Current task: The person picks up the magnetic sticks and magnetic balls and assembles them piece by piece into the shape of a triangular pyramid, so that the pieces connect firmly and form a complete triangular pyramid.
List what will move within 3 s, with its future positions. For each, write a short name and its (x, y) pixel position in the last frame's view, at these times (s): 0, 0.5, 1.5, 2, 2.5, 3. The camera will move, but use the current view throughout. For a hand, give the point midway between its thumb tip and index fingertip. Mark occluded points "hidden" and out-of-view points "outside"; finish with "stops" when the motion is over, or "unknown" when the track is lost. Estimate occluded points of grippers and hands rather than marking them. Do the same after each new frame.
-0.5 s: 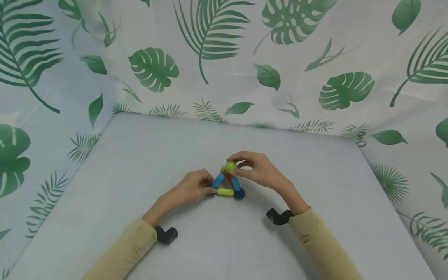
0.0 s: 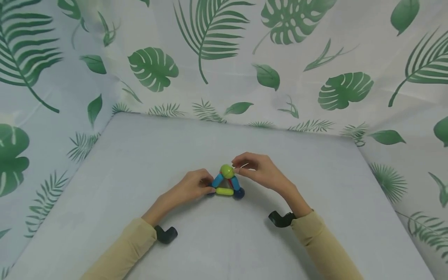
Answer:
lime green magnetic ball: (227, 171) (227, 171) (233, 157) (232, 147) stops
pyramid frame of magnetic sticks and balls: (227, 184) (227, 184) (230, 170) (231, 159) stops
left hand: (222, 187) (223, 187) (228, 170) (230, 162) (232, 159) (232, 156)
right hand: (242, 169) (243, 181) (245, 169) (246, 158) (244, 157) (241, 158)

